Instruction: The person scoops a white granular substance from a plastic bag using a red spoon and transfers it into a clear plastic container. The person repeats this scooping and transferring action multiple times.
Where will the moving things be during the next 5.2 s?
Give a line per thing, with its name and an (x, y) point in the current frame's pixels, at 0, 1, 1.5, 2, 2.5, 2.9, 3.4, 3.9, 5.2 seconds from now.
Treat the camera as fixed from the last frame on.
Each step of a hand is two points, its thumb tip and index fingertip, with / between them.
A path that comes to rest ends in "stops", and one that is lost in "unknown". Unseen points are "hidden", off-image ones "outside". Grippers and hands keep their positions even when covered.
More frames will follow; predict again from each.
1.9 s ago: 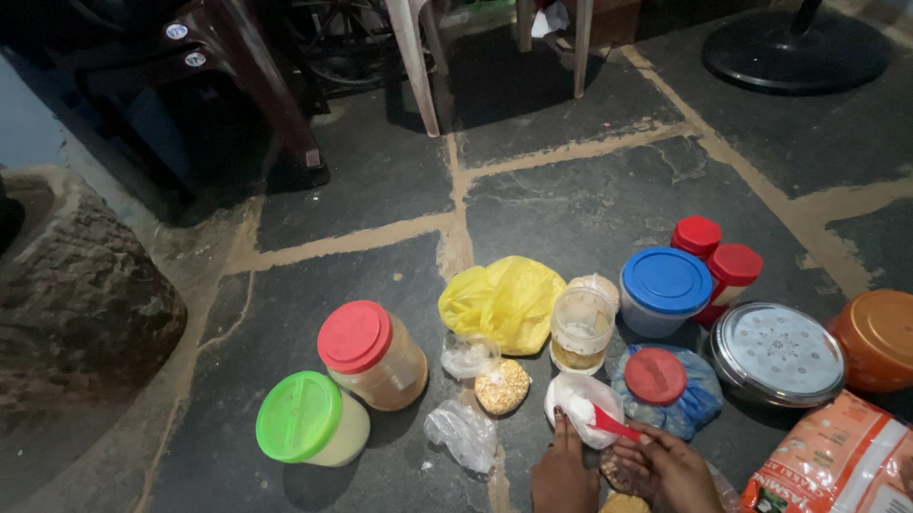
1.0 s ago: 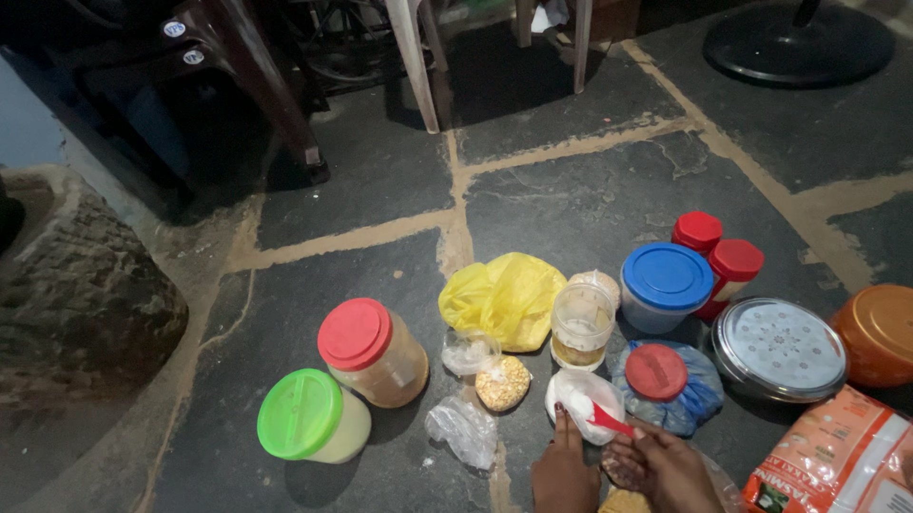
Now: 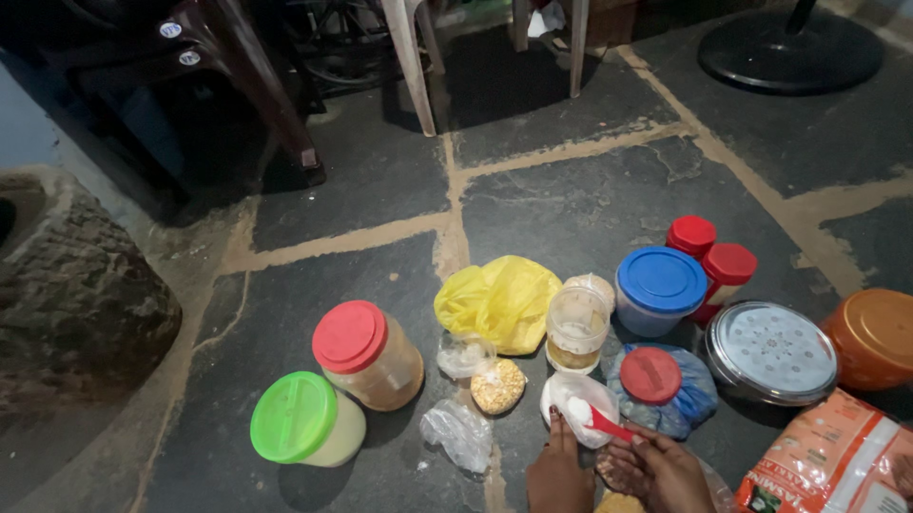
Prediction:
red plastic spoon: (601, 422) (603, 419) (603, 416) (603, 414) (605, 415) (606, 416) (610, 414) (605, 415) (604, 396)
right hand: (640, 440)/(628, 428) (643, 434)/(630, 422) (644, 434)/(632, 423) (645, 433)/(634, 422) (646, 433)/(634, 422) (644, 433)/(633, 423) (646, 435)/(637, 421) (646, 433)/(634, 422) (663, 425)/(647, 411)

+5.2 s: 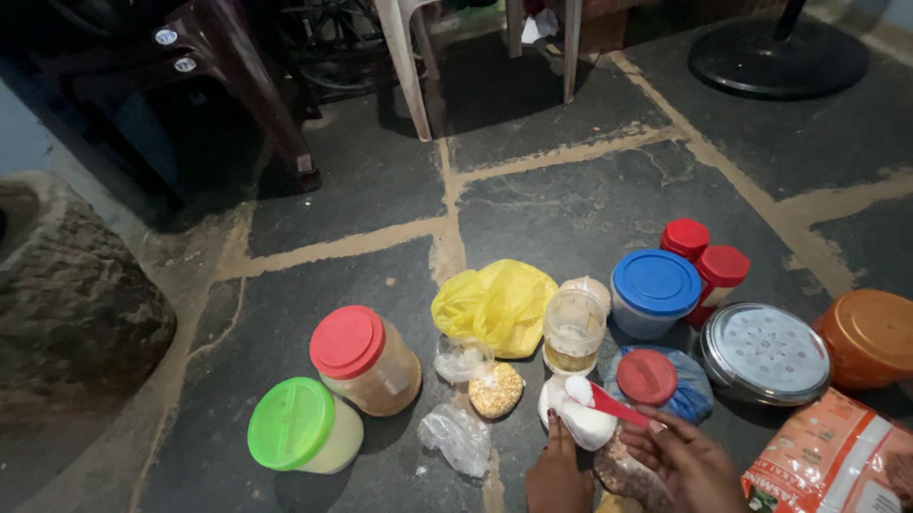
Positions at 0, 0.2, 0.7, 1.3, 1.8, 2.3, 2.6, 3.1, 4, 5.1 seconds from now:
red plastic spoon: (602, 400) (611, 384) (611, 328) (594, 325) (620, 357) (617, 416) (617, 417) (597, 408) (583, 416) (593, 409)
right hand: (661, 429)/(645, 415) (671, 412)/(653, 398) (651, 347)/(638, 334) (618, 378)/(603, 348) (662, 407)/(653, 380) (647, 460)/(641, 435) (642, 463)/(638, 437) (625, 464)/(608, 428) (614, 485)/(595, 439) (631, 457)/(618, 425)

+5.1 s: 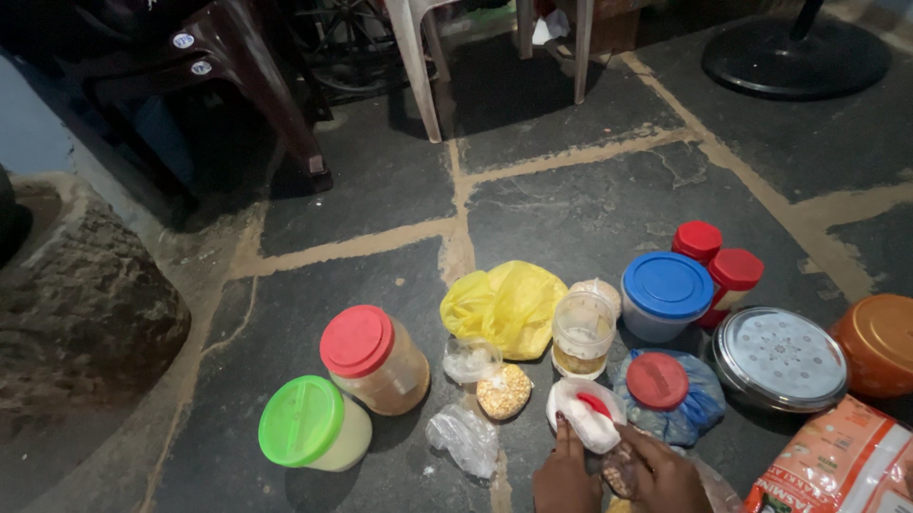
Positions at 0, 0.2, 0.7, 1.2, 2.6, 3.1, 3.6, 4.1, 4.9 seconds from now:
right hand: (640, 458)/(626, 426) (630, 452)/(624, 427) (636, 446)/(631, 427) (635, 446)/(626, 429) (645, 436)/(634, 425) stops

